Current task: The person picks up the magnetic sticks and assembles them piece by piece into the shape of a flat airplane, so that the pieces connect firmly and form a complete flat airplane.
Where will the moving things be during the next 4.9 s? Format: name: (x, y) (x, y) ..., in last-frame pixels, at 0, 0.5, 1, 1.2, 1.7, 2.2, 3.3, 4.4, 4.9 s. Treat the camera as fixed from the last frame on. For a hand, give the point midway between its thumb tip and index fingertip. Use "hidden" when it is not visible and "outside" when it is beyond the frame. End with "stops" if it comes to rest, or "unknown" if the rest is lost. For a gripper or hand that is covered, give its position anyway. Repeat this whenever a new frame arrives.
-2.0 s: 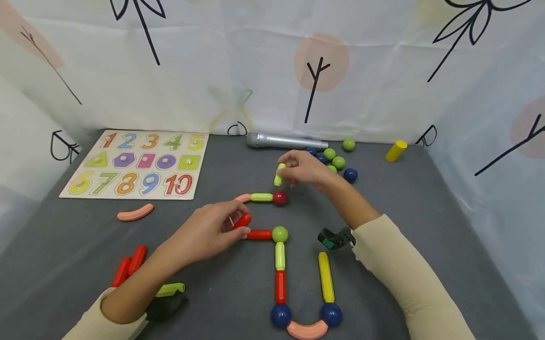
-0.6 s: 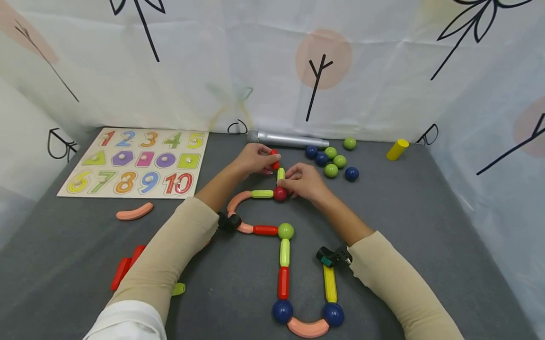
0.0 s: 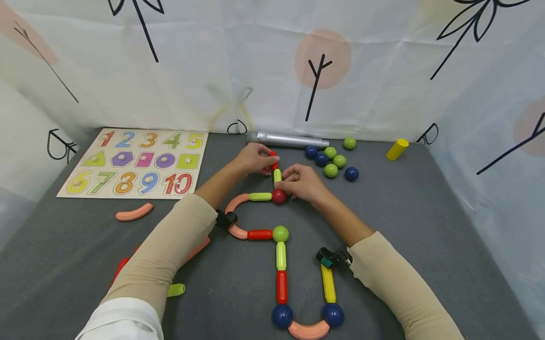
short red magnetic stick: (274, 161) (273, 160) (273, 163) (275, 163) (275, 167) (275, 167) (276, 168) (279, 172) (279, 172)
green magnetic ball: (330, 171) (330, 171) (330, 171) (330, 171) (330, 171) hidden (294, 155) (279, 158) (279, 157)
left hand: (275, 158) (274, 161) (273, 166) (272, 165) (268, 192) (267, 197) (275, 175) (266, 179) unknown
right hand: (278, 182) (276, 183) (276, 183) (277, 182) (279, 197) (310, 173) (290, 155) (286, 158) (296, 175)

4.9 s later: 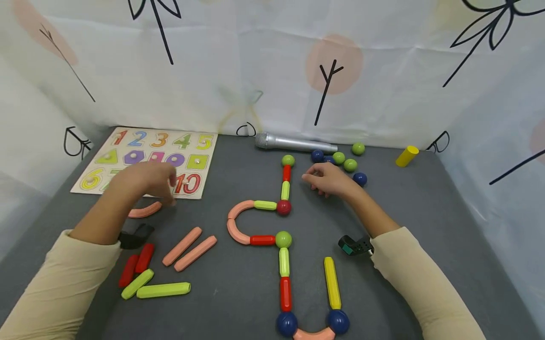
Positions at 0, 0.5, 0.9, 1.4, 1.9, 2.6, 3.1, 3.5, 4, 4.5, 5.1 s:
curved pink magnetic stick: (146, 212) (213, 183) (265, 162) (293, 159) (305, 159) stops
right hand: (304, 178) (309, 179) (291, 169) (294, 161) (306, 160) (303, 165) (304, 163) (303, 162) (303, 162) (308, 161) (318, 178)

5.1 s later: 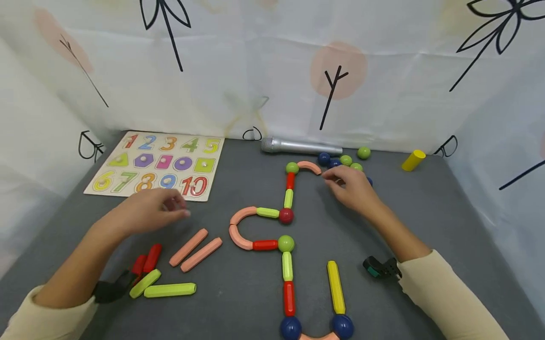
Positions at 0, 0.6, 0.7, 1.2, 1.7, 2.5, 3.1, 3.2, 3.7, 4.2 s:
long pink magnetic stick: (188, 246) (195, 246) (194, 246) (227, 213) (303, 188) (318, 192) stops
left hand: (187, 215) (190, 257) (189, 255) (228, 221) (299, 196) (315, 173) (312, 169) (312, 169) (313, 169) (309, 166)
right hand: (323, 181) (305, 211) (305, 213) (297, 218) (303, 195) (320, 192) stops

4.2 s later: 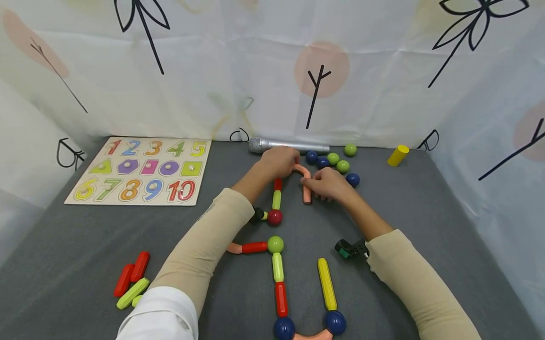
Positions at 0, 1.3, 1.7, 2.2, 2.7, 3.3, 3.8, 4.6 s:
long pink magnetic stick: (307, 189) (310, 204) stops
blue magnetic ball: (322, 162) (320, 162) (318, 164) (306, 177) (307, 182) stops
left hand: (297, 165) (240, 171) (301, 165) (295, 168) (294, 169) (296, 171) (286, 170) (283, 169)
right hand: (308, 189) (322, 168) (319, 172) (312, 180) (311, 205) stops

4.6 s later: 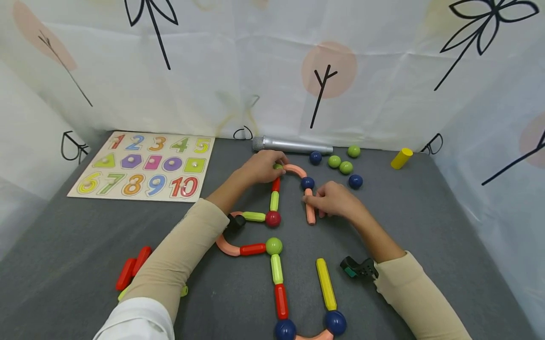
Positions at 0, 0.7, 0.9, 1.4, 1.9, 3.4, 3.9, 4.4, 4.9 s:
short red magnetic stick: (125, 274) (125, 274) (125, 274) (125, 274) (125, 274) (125, 274) (125, 274) (135, 265) (132, 247)
short red magnetic stick: (141, 260) (141, 260) (141, 260) (141, 260) (141, 260) (141, 260) (141, 260) (156, 251) (156, 243)
short lime green magnetic stick: (133, 288) (133, 288) (133, 288) (133, 288) (133, 288) (133, 288) (133, 288) (132, 284) (130, 267)
left hand: (286, 169) (288, 167) (290, 166) (292, 166) (283, 164) (198, 260) (142, 257) (146, 268) (144, 249)
right hand: (311, 206) (325, 264) (326, 270) (334, 269) (329, 251) (329, 228) (333, 231) stops

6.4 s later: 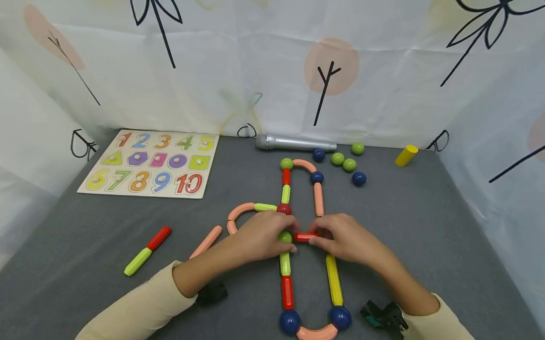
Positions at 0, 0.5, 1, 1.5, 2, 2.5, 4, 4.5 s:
blue magnetic ball: (359, 178) (359, 178) (359, 178) (359, 178) (349, 217) (324, 237) stops
left hand: (297, 243) (295, 242) (295, 241) (303, 245) (307, 245) (309, 243) (309, 217) (300, 201)
right hand: (309, 242) (306, 245) (310, 239) (356, 178) (340, 219) (321, 239) (345, 252) (351, 178)

